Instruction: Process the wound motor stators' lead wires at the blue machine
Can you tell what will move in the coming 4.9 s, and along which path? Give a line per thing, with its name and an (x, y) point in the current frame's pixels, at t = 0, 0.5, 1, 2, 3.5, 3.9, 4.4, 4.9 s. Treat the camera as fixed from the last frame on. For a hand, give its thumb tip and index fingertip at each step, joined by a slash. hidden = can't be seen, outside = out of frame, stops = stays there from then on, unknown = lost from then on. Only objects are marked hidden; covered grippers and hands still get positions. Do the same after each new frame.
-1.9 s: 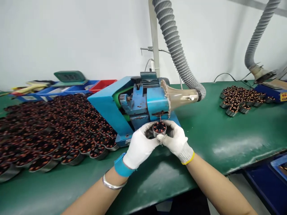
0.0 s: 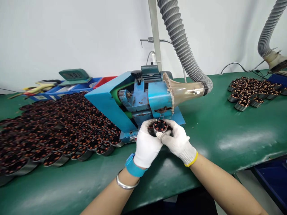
copper-wound motor stator: (160, 127) (164, 117) (163, 124) (160, 137) (127, 142) (61, 196) outside hidden
left hand: (169, 131)/(157, 120) (170, 121)/(161, 115) (170, 127)/(160, 120) (166, 141)/(161, 129) (124, 136)/(134, 136) (80, 191)/(88, 178) outside (13, 175)/outside
right hand: (157, 134)/(160, 121) (163, 121)/(163, 114) (162, 130)/(163, 118) (173, 121)/(175, 129) (148, 166)/(152, 136) (156, 150)/(156, 137) unknown

